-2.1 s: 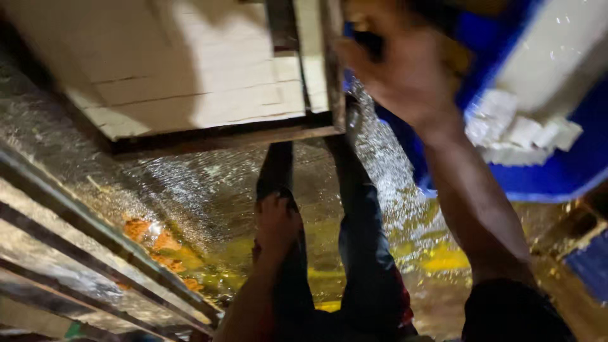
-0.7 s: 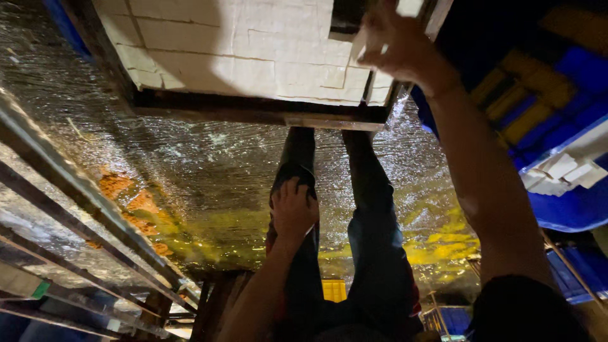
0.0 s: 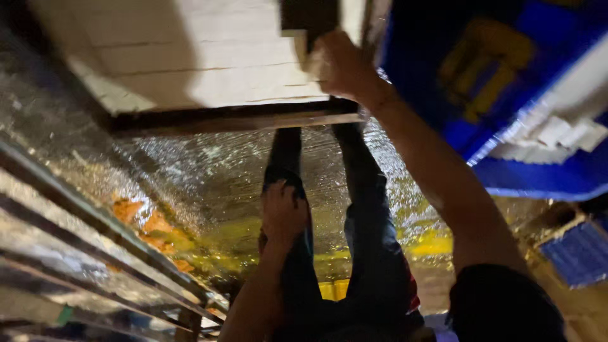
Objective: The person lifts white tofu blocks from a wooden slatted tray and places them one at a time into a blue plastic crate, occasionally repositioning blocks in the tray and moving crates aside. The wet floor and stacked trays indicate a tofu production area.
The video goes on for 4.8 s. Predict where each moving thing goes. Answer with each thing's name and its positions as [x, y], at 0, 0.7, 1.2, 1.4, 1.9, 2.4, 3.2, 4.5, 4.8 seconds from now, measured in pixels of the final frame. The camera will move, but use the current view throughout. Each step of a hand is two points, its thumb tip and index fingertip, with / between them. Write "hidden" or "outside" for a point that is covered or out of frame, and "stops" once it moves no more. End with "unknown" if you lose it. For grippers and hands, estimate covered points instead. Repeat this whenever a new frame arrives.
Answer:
stack of white tofu blocks: [315, 63] [542, 103] hidden hidden hidden hidden hidden hidden hidden
stack of white tofu blocks: [299, 52] [299, 52] [299, 52] [299, 52] [287, 43] [297, 47] [300, 75] hidden hidden
left hand: [298, 199]/[291, 186] [301, 199]/[295, 188] [302, 206]/[297, 199] [302, 211]/[296, 202] [301, 209]/[294, 201] [300, 207]/[295, 200] [299, 207]/[292, 197] stops
right hand: [320, 82]/[313, 53] [537, 102]/[548, 91] [392, 116]/[397, 98] [308, 73]/[311, 43] [299, 58]/[302, 34] [298, 62]/[296, 20] [288, 95]/[287, 51] [358, 116]/[361, 101] [309, 90]/[311, 70]

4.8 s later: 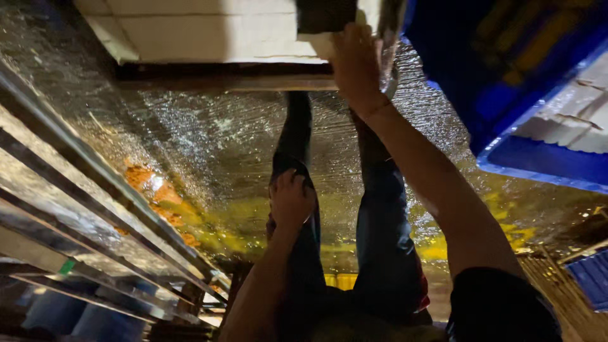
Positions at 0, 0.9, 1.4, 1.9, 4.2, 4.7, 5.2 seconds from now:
stack of white tofu blocks: [323, 46] [308, 53] [452, 118] hidden hidden hidden hidden
left hand: [306, 188]/[302, 177] [304, 188]/[299, 176] [301, 185]/[296, 174] [304, 178]/[298, 166] [308, 149]/[297, 133] [304, 148]/[295, 132] [305, 159]/[298, 141]
right hand: [328, 59]/[332, 35] [296, 49]/[315, 20] [442, 134]/[458, 84] unknown

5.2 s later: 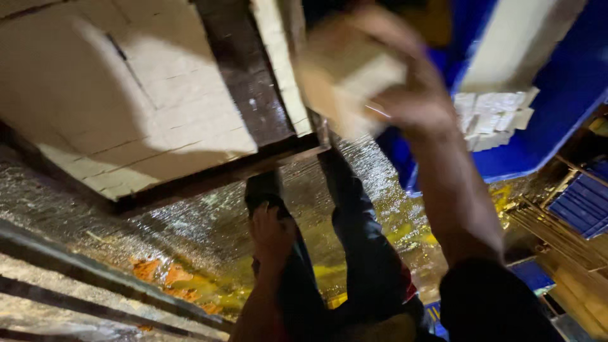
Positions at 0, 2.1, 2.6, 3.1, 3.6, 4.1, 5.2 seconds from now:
stack of white tofu blocks: [190, 43] [185, 36] [189, 47] [202, 62] [504, 100] [485, 77] hidden
stack of white tofu blocks: [214, 100] [214, 100] [214, 100] [214, 100] [214, 100] [214, 100] [208, 86]
left hand: [284, 219]/[274, 206] [290, 222]/[281, 214] [292, 223]/[282, 214] [291, 223]/[281, 215] [289, 226]/[281, 214] [292, 231]/[281, 222] [294, 232]/[285, 224]
right hand: [363, 89]/[345, 29] [197, 33]/[205, 31] [216, 55]/[200, 18] [219, 81]/[193, 27] [492, 103]/[491, 73] [483, 76]/[481, 76] [225, 84]/[220, 62]

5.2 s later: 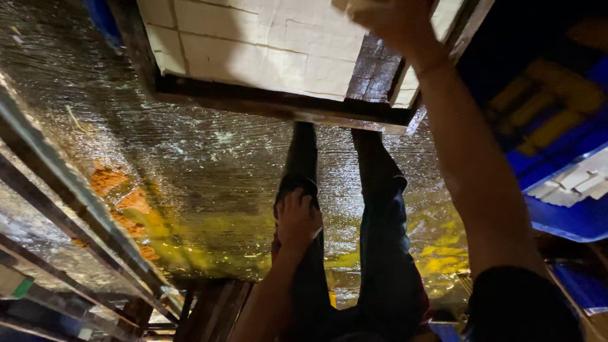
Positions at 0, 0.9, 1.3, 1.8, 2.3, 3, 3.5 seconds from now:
stack of white tofu blocks: [353, 6] [339, 61] [391, 99] outside hidden hidden hidden
stack of white tofu blocks: [332, 84] [332, 84] [332, 84] [332, 84] [332, 84] [335, 77] [329, 98]
right hand: [351, 19]/outside [331, 81]/[335, 35] [379, 120]/[382, 70] outside outside [325, 72]/[334, 45] [317, 95]/[326, 70]

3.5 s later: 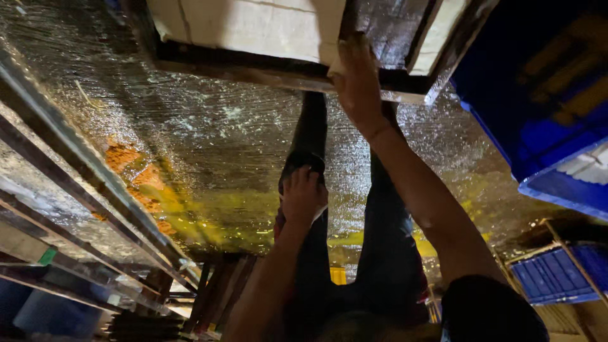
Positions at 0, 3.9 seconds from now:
left hand: [320, 186]/[314, 174] [314, 151]/[307, 133]

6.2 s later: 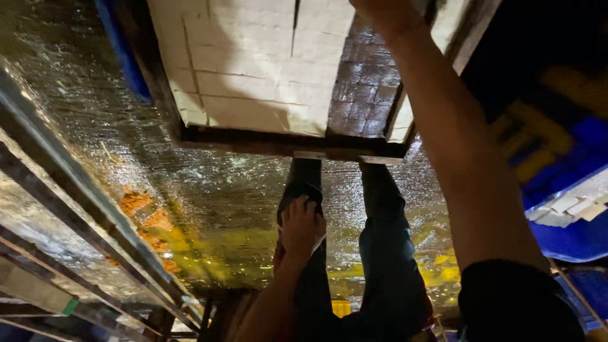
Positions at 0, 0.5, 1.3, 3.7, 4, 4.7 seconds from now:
stack of white tofu blocks: [336, 19] [336, 19] [323, 20] hidden hidden hidden
stack of white tofu blocks: [322, 76] [322, 76] [322, 76] [322, 76] [321, 85] [319, 98]
left hand: [319, 216]/[313, 204] [318, 215]/[313, 203] [320, 216]/[314, 204] [317, 231]/[311, 223] stops

